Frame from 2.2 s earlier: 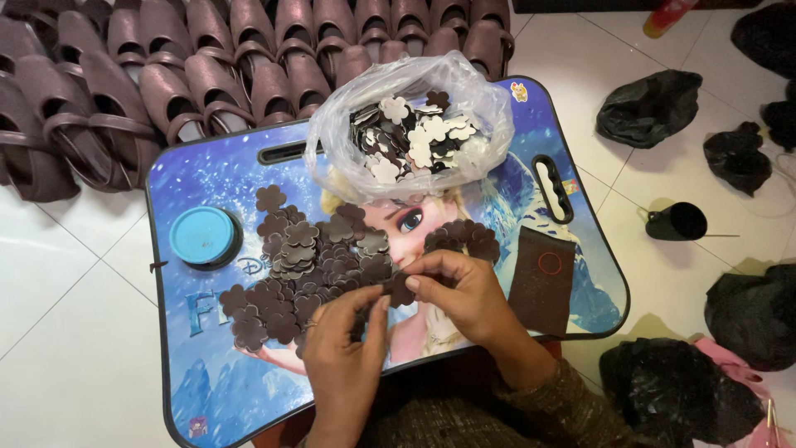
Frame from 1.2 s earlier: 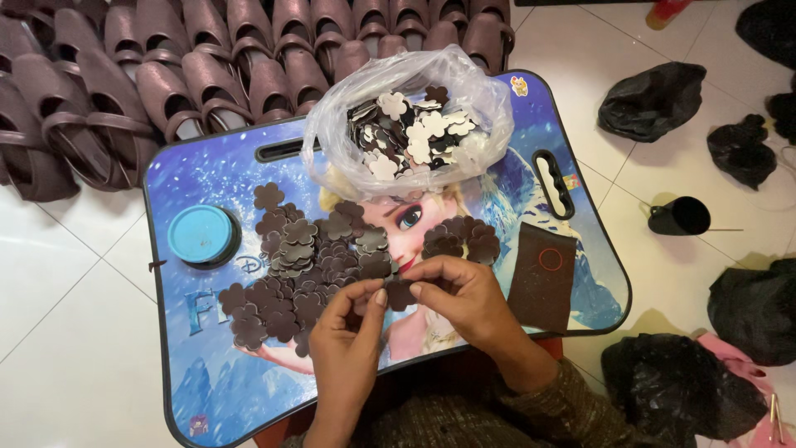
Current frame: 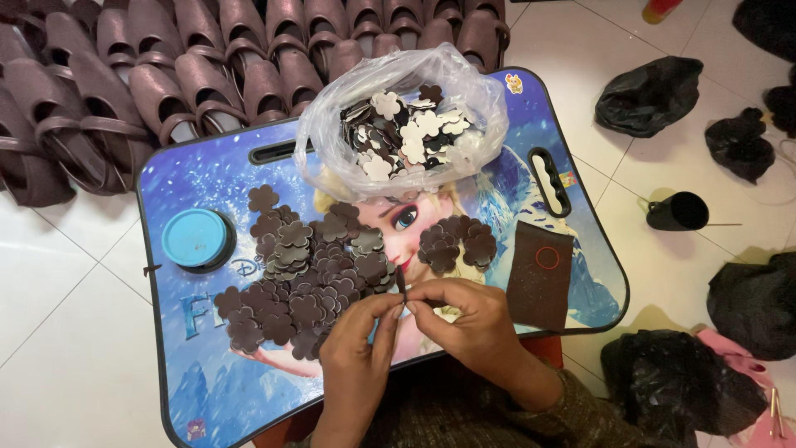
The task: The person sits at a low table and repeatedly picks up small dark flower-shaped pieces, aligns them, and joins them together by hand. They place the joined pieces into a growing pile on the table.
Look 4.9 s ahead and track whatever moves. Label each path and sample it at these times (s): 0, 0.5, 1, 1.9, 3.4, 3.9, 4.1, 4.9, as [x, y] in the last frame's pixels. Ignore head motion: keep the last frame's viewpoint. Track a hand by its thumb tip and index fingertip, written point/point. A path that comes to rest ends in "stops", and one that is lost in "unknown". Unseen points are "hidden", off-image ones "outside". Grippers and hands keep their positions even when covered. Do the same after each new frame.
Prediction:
dark brown flower-shaped piece: [400, 283] [400, 284] [401, 287] [405, 286] [439, 274] hidden hidden hidden
dark brown flower-shaped piece: hidden hidden hidden hidden hidden hidden [369, 269] [387, 279]
left hand: [396, 310]/[394, 298] [399, 316]/[395, 304] [403, 313]/[399, 302] [406, 310]/[400, 302] [362, 274]/[355, 257] [349, 292]/[345, 275] [347, 293]/[345, 274] [382, 304]/[376, 293]
right hand: [416, 306]/[416, 294] [415, 307]/[417, 298] [417, 305]/[419, 294] [421, 310]/[419, 295] [450, 267]/[441, 248] [381, 284]/[381, 271] [378, 286]/[381, 269] [400, 298]/[397, 290]

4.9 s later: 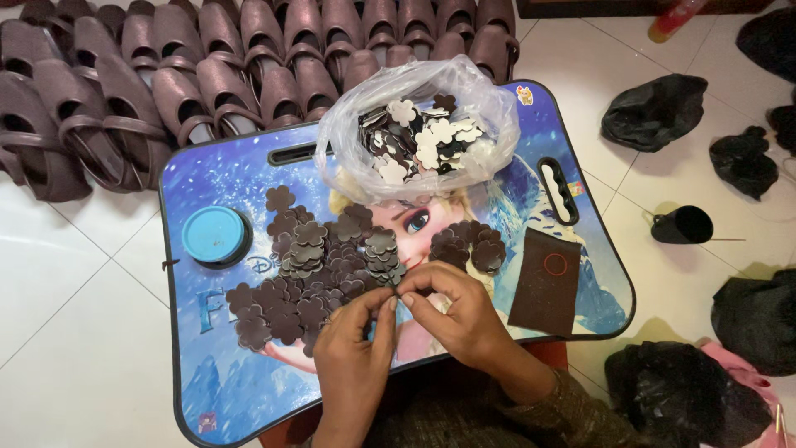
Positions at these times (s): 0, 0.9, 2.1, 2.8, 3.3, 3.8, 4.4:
dark brown flower-shaped piece: [397, 281] [404, 285] [408, 297] [431, 280] [485, 259] hidden hidden
left hand: [391, 305]/[385, 294] [399, 312]/[395, 300] [401, 308]/[398, 298] [383, 300]/[376, 297] [431, 289]/[428, 284] [361, 301]/[351, 287] [375, 293]/[367, 280]
right hand: [408, 299]/[406, 292] [411, 306]/[413, 297] [416, 304]/[415, 299] [449, 278]/[450, 273] [493, 275]/[492, 262] [393, 274]/[387, 259] [398, 276]/[392, 261]

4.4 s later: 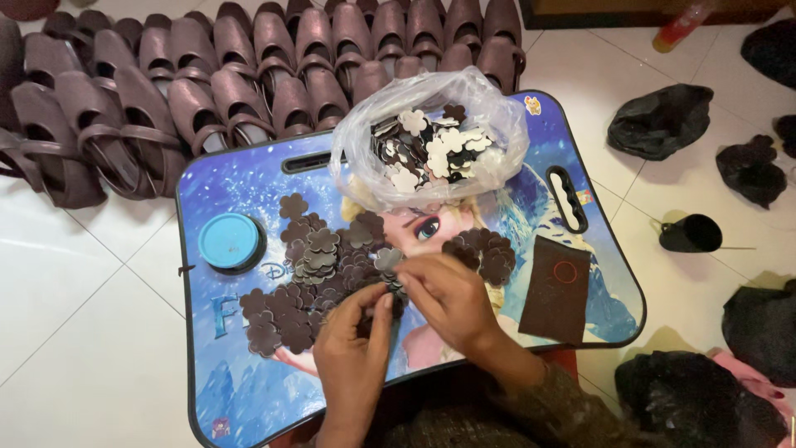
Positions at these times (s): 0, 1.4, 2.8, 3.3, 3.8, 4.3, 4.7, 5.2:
dark brown flower-shaped piece: [389, 260] [414, 291] [419, 290] [448, 283] [471, 278] hidden hidden hidden
dark brown flower-shaped piece: hidden hidden hidden hidden hidden [383, 257] [386, 259] [408, 277]
left hand: [385, 299]/[377, 287] [410, 312]/[404, 302] [418, 310]/[412, 300] [382, 288]/[384, 288] [454, 297]/[449, 280] [397, 306]/[392, 296] [390, 295]/[382, 286] [408, 300]/[401, 291]
right hand: [408, 283]/[402, 267] [420, 306]/[423, 295] [432, 300]/[429, 297] [470, 283]/[470, 279] [489, 289]/[487, 276] [390, 279]/[391, 266] [395, 269]/[400, 264] [423, 291]/[422, 285]

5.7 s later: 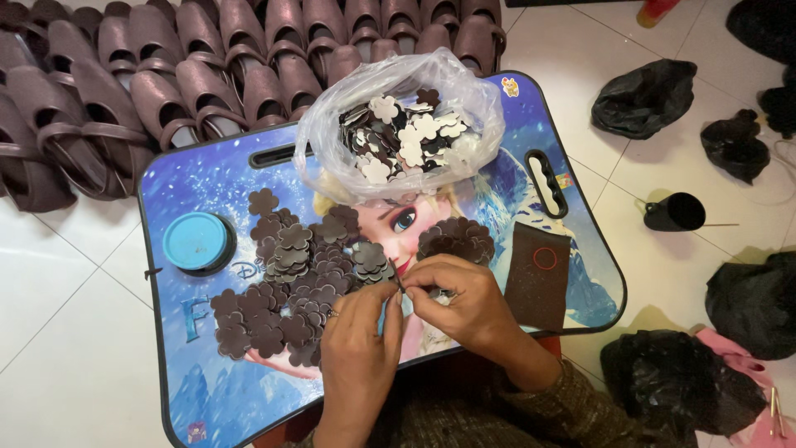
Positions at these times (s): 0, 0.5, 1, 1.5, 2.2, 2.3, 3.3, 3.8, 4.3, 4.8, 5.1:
dark brown flower-shaped piece: [397, 276] [398, 275] [405, 272] [408, 275] [408, 284] [404, 281] [453, 268] hidden hidden hidden hidden
dark brown flower-shaped piece: hidden hidden hidden hidden hidden hidden hidden [370, 256] [371, 255] [389, 269] [390, 271]
left hand: [399, 301]/[393, 290] [397, 303]/[393, 290] [401, 302]/[395, 289] [404, 302]/[399, 295] [404, 297]/[402, 294] [404, 296]/[401, 294] [438, 294]/[425, 291] [383, 303]/[371, 288] [370, 292]/[358, 280] [392, 293]/[385, 283] [394, 297]/[387, 285]
right hand: [414, 292]/[411, 284] [412, 293]/[413, 288] [413, 293]/[415, 285] [413, 297]/[416, 288] [420, 302]/[417, 282] [420, 301]/[417, 284] [469, 279]/[469, 264] [384, 273]/[386, 257] [387, 264]/[385, 255] [408, 280]/[400, 276] [408, 290]/[405, 284]

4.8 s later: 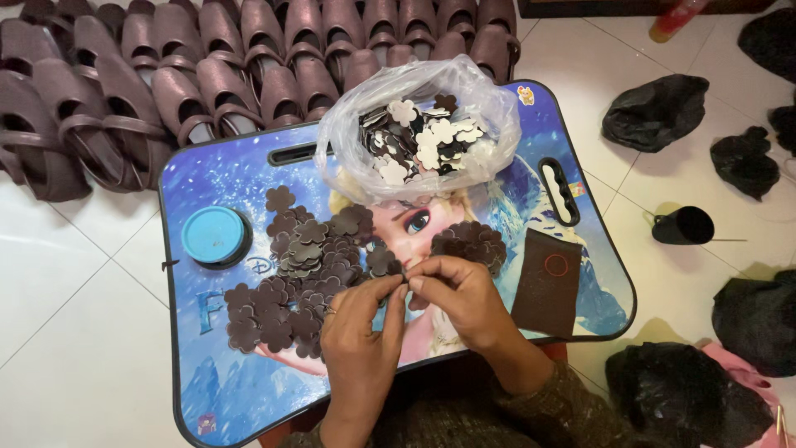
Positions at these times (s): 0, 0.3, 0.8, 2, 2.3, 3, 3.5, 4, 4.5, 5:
dark brown flower-shaped piece: [400, 270] [401, 272] [409, 274] [405, 269] [410, 275] [481, 244] hidden hidden hidden hidden
dark brown flower-shaped piece: hidden hidden hidden hidden hidden hidden hidden [381, 256] [382, 252] [400, 272]
left hand: [403, 294]/[396, 283] [405, 297]/[399, 285] [409, 297]/[404, 288] [409, 295]/[405, 288] [410, 293]/[408, 290] [336, 271]/[330, 271] [427, 305]/[416, 285] [384, 296]/[377, 286] [378, 284]/[373, 275] [397, 293]/[392, 282]
right hand: [418, 282]/[410, 278] [417, 292]/[414, 285] [419, 289]/[419, 285] [422, 293]/[421, 282] [424, 286]/[418, 286] [491, 249]/[493, 245] [446, 284]/[445, 266] [395, 270]/[399, 261] [388, 264]/[389, 256] [412, 293]/[407, 283]

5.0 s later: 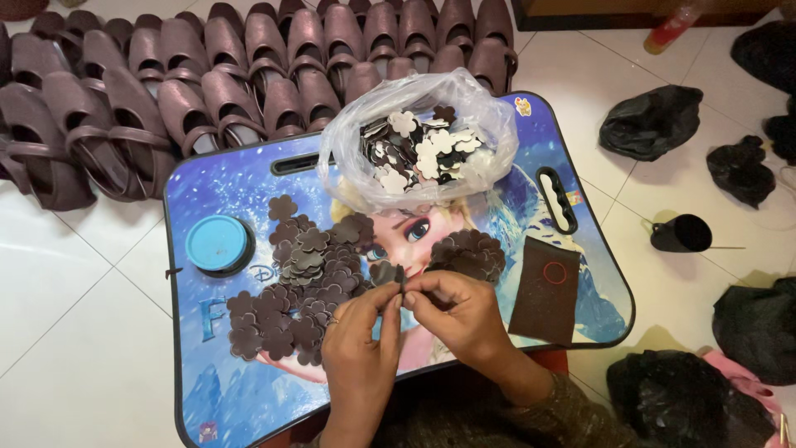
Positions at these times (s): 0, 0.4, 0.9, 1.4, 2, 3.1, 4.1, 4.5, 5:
dark brown flower-shaped piece: [400, 279] [408, 285] [409, 290] [417, 292] [407, 290] [479, 270] hidden hidden hidden
left hand: [398, 300]/[392, 289] [404, 309]/[401, 294] [404, 316]/[401, 310] [410, 315]/[405, 310] [414, 314]/[408, 311] [391, 278]/[379, 277] [379, 302]/[372, 291] [392, 312]/[388, 302] [396, 315]/[386, 298]
right hand: [412, 300]/[407, 291] [421, 302]/[419, 298] [416, 311]/[422, 302] [421, 314]/[426, 307] [425, 311]/[425, 296] [495, 273]/[496, 264] [393, 285]/[394, 276] [406, 308]/[402, 302] [409, 311]/[409, 299]

